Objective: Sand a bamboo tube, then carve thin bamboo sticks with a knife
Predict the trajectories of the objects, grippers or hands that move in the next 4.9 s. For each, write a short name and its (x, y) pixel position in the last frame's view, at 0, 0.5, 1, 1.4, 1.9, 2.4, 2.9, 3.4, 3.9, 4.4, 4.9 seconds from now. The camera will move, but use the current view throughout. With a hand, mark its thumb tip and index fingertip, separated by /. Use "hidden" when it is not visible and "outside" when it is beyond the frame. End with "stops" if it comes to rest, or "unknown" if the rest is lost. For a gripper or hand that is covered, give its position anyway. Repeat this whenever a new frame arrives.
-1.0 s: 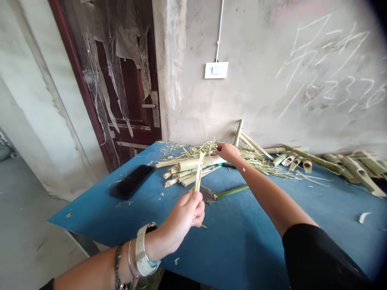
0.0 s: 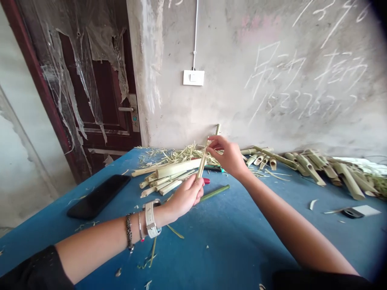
pale split bamboo strip: (201, 166) (212, 156) (214, 156) (216, 156) (213, 152) (211, 153) (210, 152) (205, 150) stops
left hand: (203, 178)/(204, 187) (215, 166)/(214, 176) (214, 171)/(215, 180) (215, 171)/(216, 181) (213, 169)/(215, 177) (213, 170)/(213, 179) (210, 169)/(210, 177) stops
right hand: (208, 149)/(206, 141) (220, 144)/(218, 144) (224, 141)/(222, 139) (228, 140)/(224, 141) (230, 155)/(229, 156) (214, 151)/(212, 145) (214, 151)/(211, 152) (213, 160)/(210, 162) (210, 153)/(208, 144) (209, 153)/(207, 152) (210, 156)/(208, 156)

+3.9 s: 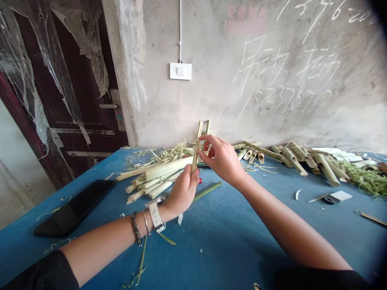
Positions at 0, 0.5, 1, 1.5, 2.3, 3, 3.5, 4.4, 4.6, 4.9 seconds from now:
pale split bamboo strip: (197, 150) (196, 148) (194, 149) (197, 146) (193, 147) (179, 143) (179, 142) (204, 160) (210, 164) (210, 160)
left hand: (198, 170)/(199, 176) (198, 170)/(197, 176) (198, 168)/(198, 178) (199, 168)/(200, 177) (193, 166)/(199, 176) (184, 157)/(188, 164) (185, 155)/(190, 160) (204, 176)/(209, 182) (208, 182)/(211, 189) (205, 177)/(207, 184)
right hand: (200, 152)/(197, 142) (199, 152)/(196, 151) (199, 155)/(197, 155) (212, 170)/(209, 169) (214, 192)/(215, 195) (190, 172)/(193, 167) (190, 173)/(191, 179) (218, 137)/(215, 127) (219, 137)/(217, 129) (224, 136)/(222, 137)

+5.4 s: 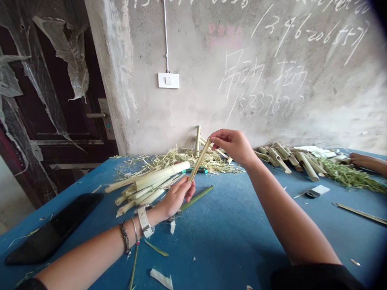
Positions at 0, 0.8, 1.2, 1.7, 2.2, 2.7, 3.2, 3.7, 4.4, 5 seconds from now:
pale split bamboo strip: (199, 162) (198, 163) (200, 160) (203, 167) (181, 168) (178, 167) (177, 146) (157, 162) (159, 180) (163, 207)
dark sandpaper piece: (163, 214) (163, 214) (163, 214) (163, 214) (163, 214) (163, 214) (163, 214) (163, 214) (157, 206) (176, 218)
left hand: (191, 181)/(194, 189) (194, 182)/(194, 189) (193, 179)/(194, 187) (190, 179)/(188, 189) (170, 173)/(175, 169) (167, 171)/(171, 169) (164, 161)/(162, 165) (151, 190)/(150, 192) (155, 212)/(153, 219) (160, 229)/(158, 240)
right hand: (211, 139)/(209, 141) (212, 142)/(210, 142) (215, 141)/(212, 142) (242, 132)/(238, 132) (231, 141)/(227, 143) (228, 145)/(224, 145) (221, 148)/(220, 151) (182, 198)/(178, 196) (165, 191)/(149, 188) (185, 194)/(166, 193)

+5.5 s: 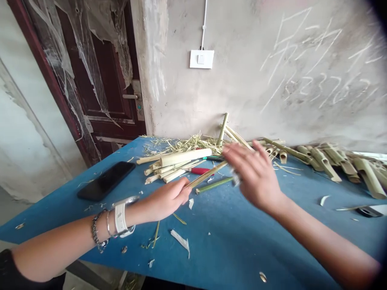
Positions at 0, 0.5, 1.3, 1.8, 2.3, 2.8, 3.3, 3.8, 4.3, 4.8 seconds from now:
pale split bamboo strip: (206, 176) (220, 166) (205, 175) (208, 197) (226, 185) (204, 182) (209, 186) (191, 181) (181, 175) (179, 174)
dark sandpaper piece: (235, 177) (257, 152) (232, 179) (212, 200) (211, 204) (253, 174) (251, 183) (249, 188) (246, 192) (246, 193)
left hand: (194, 189)/(190, 198) (202, 194)/(198, 197) (186, 196)/(182, 194) (207, 205)/(201, 212) (208, 208)/(206, 215) (196, 208)/(193, 212) (187, 202)/(191, 196) (179, 189)/(188, 185) (175, 186)/(180, 178) (173, 188)/(173, 178)
right hand: (236, 172)/(218, 153) (264, 158)/(242, 144) unknown

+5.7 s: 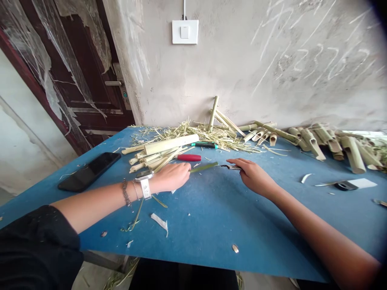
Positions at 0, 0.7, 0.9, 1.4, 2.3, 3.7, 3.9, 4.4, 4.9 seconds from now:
green split bamboo strip: (201, 168) (187, 164) (187, 163) (177, 154) (175, 154) (163, 144) (162, 146) (148, 135) (157, 149)
red-handled knife: (186, 157) (186, 157) (186, 157) (186, 157) (188, 157) (183, 168) (181, 171) (172, 149) (203, 130)
dark sandpaper piece: (232, 168) (222, 170) (217, 170) (182, 171) (177, 174) stops
left hand: (189, 172)/(187, 174) (175, 176)/(177, 184) (172, 180)/(174, 181) (167, 182)/(173, 177) (168, 172)/(171, 184) (162, 169)/(160, 183) (161, 171)/(159, 188) (153, 150)/(150, 164) (162, 166)/(156, 179)
right hand: (243, 172)/(225, 161) (236, 173)/(220, 164) (232, 170)/(218, 163) (199, 177)/(186, 166) (192, 161)/(187, 157) (180, 168)/(184, 170) (177, 169)/(182, 173) (168, 147)/(171, 149) (201, 134)/(203, 139)

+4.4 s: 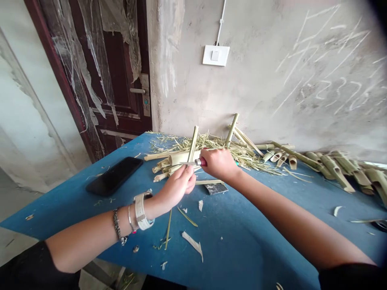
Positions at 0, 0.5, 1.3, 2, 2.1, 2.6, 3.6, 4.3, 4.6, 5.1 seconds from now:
green split bamboo strip: (192, 148) (198, 163) (211, 184) (193, 165) (192, 166) (197, 170) (205, 154) (196, 159) (187, 158) (178, 163)
red-handled knife: (200, 162) (231, 147) (216, 144) (200, 174) (201, 171) (209, 154) (211, 173) (217, 160) (198, 167) (211, 141)
left hand: (194, 164)/(190, 177) (200, 180)/(194, 193) (204, 198)/(198, 212) (196, 179)/(191, 191) (196, 179)/(191, 190) (197, 187)/(198, 200) (206, 176)/(206, 185) (199, 175)/(197, 182) (188, 172)/(185, 182) (181, 180)/(177, 193)
right hand: (200, 160)/(201, 162) (230, 151)/(231, 155) (210, 145)/(213, 148) (199, 174)/(200, 176) (198, 169)/(199, 171) (208, 156)/(209, 159) (213, 172)/(212, 173) (216, 160)/(217, 163) (197, 168)/(199, 169) (211, 143)/(213, 146)

